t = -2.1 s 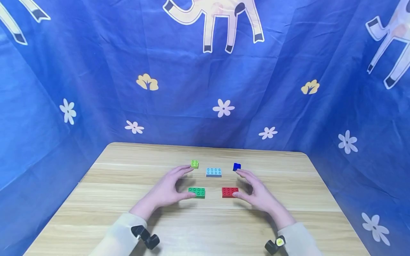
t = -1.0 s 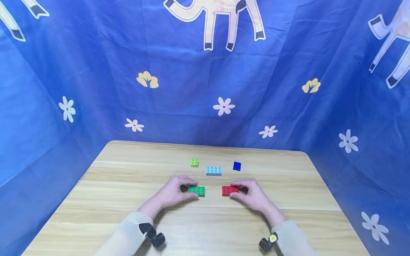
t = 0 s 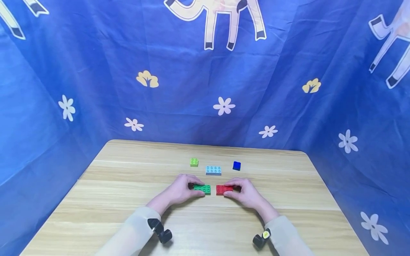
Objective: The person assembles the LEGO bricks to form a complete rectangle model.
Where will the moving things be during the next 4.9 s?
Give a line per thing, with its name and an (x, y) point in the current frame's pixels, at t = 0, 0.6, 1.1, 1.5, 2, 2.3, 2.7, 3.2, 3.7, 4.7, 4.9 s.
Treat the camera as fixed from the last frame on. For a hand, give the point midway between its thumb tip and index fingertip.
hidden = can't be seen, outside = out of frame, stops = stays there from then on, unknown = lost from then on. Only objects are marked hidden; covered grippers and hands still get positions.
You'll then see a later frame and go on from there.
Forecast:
right hand: (213, 191) (210, 190) (210, 190) (210, 190) (212, 182) (211, 173) stops

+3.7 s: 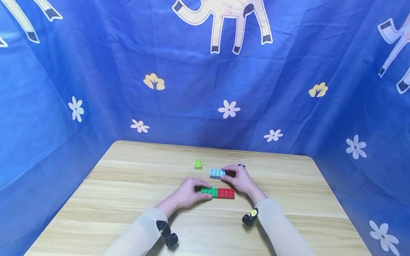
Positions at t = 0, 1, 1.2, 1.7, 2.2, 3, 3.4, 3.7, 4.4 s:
light blue rectangular LEGO brick: (218, 174) (220, 173) (221, 174) (220, 179) (219, 186) (219, 190) stops
right hand: (210, 174) (213, 174) (213, 175) (213, 180) (211, 187) stops

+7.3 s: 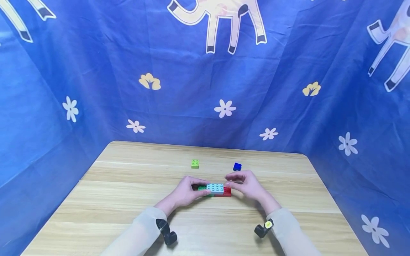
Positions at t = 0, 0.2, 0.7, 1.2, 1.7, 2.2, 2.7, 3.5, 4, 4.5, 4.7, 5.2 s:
dark blue square LEGO brick: (237, 167) (237, 167) (237, 167) (237, 167) (237, 167) (238, 167) (237, 166) (232, 175) (229, 182) (228, 188) stops
right hand: (216, 181) (219, 177) (227, 167) (230, 166) (227, 167) (227, 167) (226, 167) (221, 177) (218, 184) (217, 189) stops

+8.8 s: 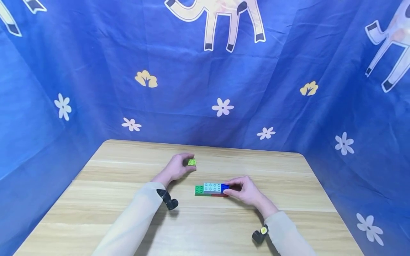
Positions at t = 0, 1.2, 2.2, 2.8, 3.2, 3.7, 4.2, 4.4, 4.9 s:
lime green square LEGO brick: (192, 163) (192, 163) (197, 173) (199, 184) (199, 187) stops
left hand: (184, 162) (183, 163) (189, 175) (191, 186) (191, 190) stops

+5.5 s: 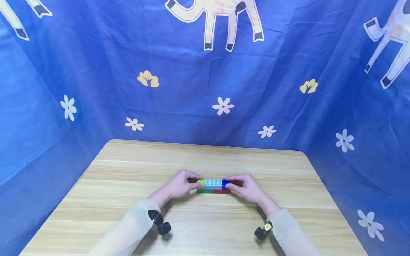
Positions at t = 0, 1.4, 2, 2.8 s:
green rectangular LEGO brick: (205, 191) (205, 185) (206, 182) (206, 180)
red rectangular LEGO brick: (222, 191) (221, 185) (221, 181) (221, 181)

